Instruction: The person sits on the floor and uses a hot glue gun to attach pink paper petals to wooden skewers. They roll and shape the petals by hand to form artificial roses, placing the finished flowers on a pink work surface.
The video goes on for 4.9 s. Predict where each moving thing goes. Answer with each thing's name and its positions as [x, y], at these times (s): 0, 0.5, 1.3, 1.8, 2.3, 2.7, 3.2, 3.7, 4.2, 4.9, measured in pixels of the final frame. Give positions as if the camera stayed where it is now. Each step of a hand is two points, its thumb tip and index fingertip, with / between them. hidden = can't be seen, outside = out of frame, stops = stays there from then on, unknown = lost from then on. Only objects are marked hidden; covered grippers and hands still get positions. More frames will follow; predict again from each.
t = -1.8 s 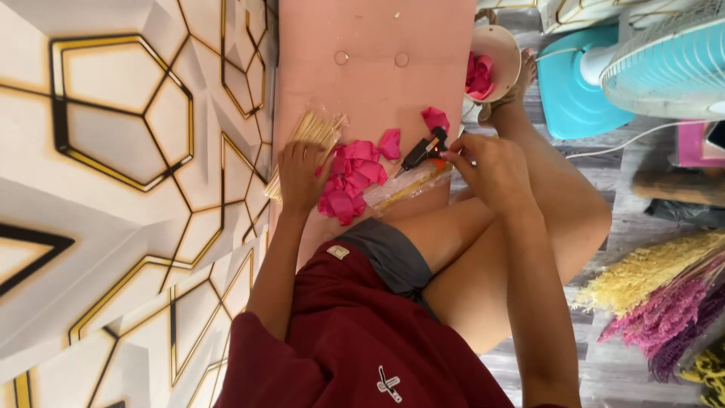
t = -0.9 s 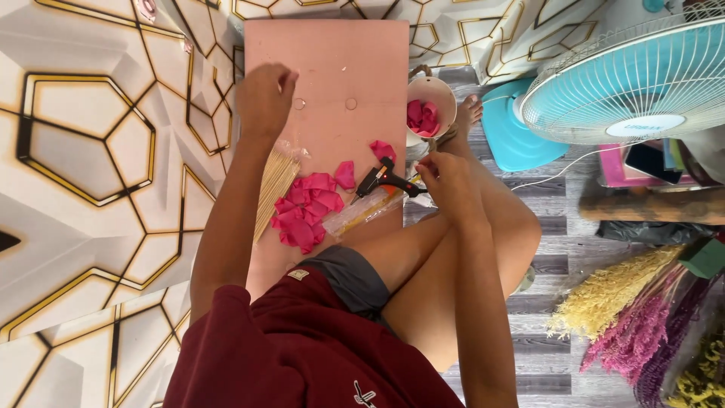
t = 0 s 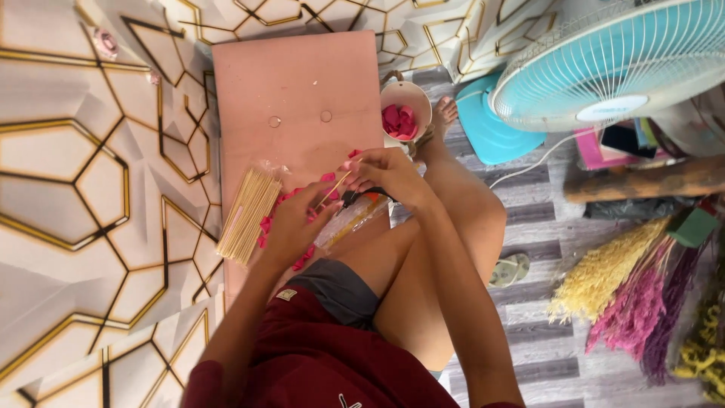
black hot glue gun: [358, 195] [362, 185] [359, 178] [359, 150] [440, 115] [475, 109] [476, 116] [487, 117] [495, 126] [487, 122]
single wooden skewer: [333, 189] [285, 173] [295, 178] [286, 168] [316, 181] [315, 188] [311, 194] [377, 181] [434, 170] [414, 181]
pink petal: [328, 178] [328, 178] [307, 178] [301, 168] [334, 164] [332, 173] [329, 173] [397, 169] [402, 178] [409, 189]
left hand: [339, 207]/[339, 187] [297, 177]/[301, 179] [309, 182]/[303, 187] [298, 173]/[299, 179] [327, 160]/[321, 175] [327, 167]/[323, 180] [324, 168]/[317, 181] [392, 162]/[402, 168] [422, 181]/[421, 190] [402, 183]/[387, 191]
right hand: [351, 168]/[343, 163] [377, 194]/[385, 181] [361, 194]/[376, 170] [362, 168]/[373, 159] [417, 125]/[422, 124] [450, 114]/[462, 102] [451, 118]/[454, 108] [469, 115]/[468, 109] [478, 122]/[474, 117] [467, 119]/[465, 115]

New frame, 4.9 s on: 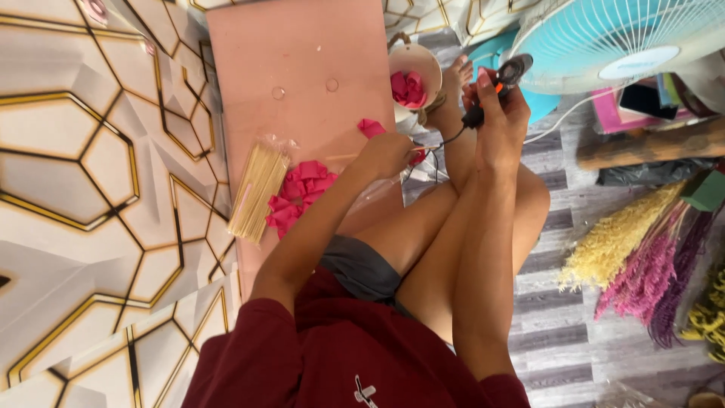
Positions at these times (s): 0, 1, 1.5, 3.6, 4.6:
black hot glue gun: [505, 77] [410, 99] [420, 96] [494, 88] [470, 90]
single wooden skewer: [424, 148] [352, 123] [346, 131] hidden hidden
pink petal: [418, 156] [377, 135] [381, 138] [434, 105] [418, 109]
left hand: [411, 151]/[396, 159] [382, 130]/[378, 124] [363, 138]/[368, 137] outside [256, 75]/[253, 71]
right hand: [483, 75]/[480, 72] [382, 130]/[391, 108] [390, 124]/[400, 104] [455, 97]/[465, 90] [436, 104]/[446, 95]

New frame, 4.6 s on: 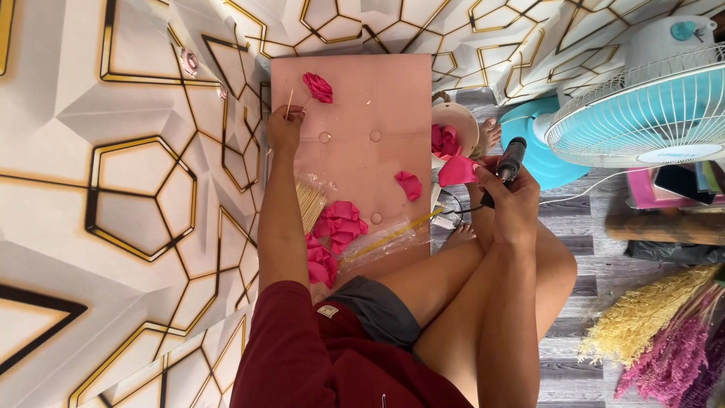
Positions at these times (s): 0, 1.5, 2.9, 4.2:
black hot glue gun: [510, 161] [431, 181] [413, 172] [413, 171]
single wooden skewer: hidden [363, 207] [334, 186] [326, 184]
pink petal: [458, 171] [400, 200] [365, 185] [360, 183]
left hand: [303, 114]/[302, 110] [386, 204]/[390, 204] [357, 189]/[356, 200] [346, 187]/[347, 200]
right hand: [476, 169]/[486, 162] [412, 196]/[418, 178] [418, 176]/[438, 165] [422, 177]/[439, 171]

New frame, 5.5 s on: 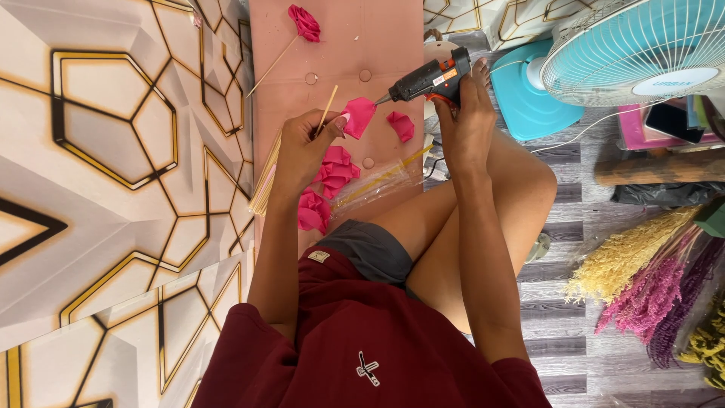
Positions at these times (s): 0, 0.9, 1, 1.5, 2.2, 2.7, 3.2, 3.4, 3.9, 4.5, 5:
black hot glue gun: [432, 79] [395, 104] [391, 102] [396, 111] stops
single wooden skewer: [325, 114] [308, 115] [308, 116] [323, 118] [366, 122] [386, 132] [406, 142] [406, 142] [407, 149] [416, 150] [423, 153]
pink petal: [358, 117] [346, 111] [346, 112] [349, 113] [378, 120] [351, 102] [357, 114] [357, 115] [352, 127] stops
left hand: [345, 118]/[349, 126] [332, 116]/[335, 129] [332, 118]/[334, 132] [340, 118]/[343, 128] [368, 127]/[372, 125] [333, 110]/[341, 114] [335, 118]/[343, 124] [336, 119]/[343, 124] [334, 82]/[364, 110] [364, 114]/[355, 140] [367, 114]/[352, 135]
right hand: [437, 96]/[458, 77] [399, 120]/[422, 107] [397, 119]/[419, 107] [405, 88]/[408, 81] [380, 108]/[381, 102] [417, 115]/[414, 113] [389, 126]/[383, 104] [390, 122]/[382, 105] [388, 126]/[376, 114] [381, 130]/[369, 114] [380, 129]/[372, 117]

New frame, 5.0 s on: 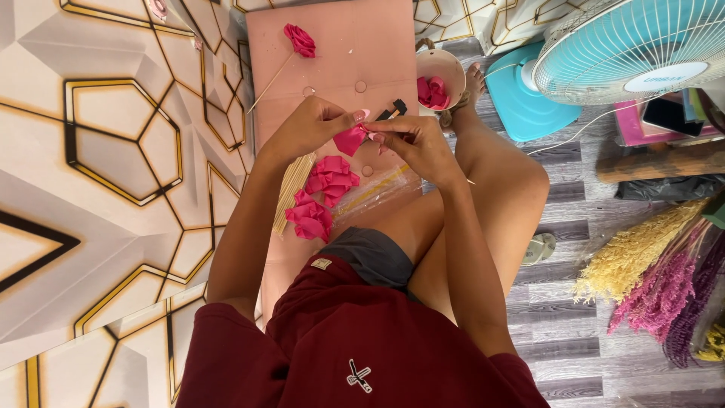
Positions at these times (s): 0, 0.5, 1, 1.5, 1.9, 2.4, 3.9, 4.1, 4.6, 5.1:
single wooden skewer: [417, 156] [417, 156] [415, 155] [418, 154] [420, 154] [420, 150] [423, 147] stops
left hand: [361, 122]/[348, 143] [357, 128]/[364, 132] [360, 123]/[363, 127] [360, 132]/[365, 133] [360, 135]/[364, 135] [356, 130]/[361, 129] [357, 129]/[364, 127] [357, 131]/[365, 129] [354, 130]/[362, 129] [349, 131]/[357, 130]

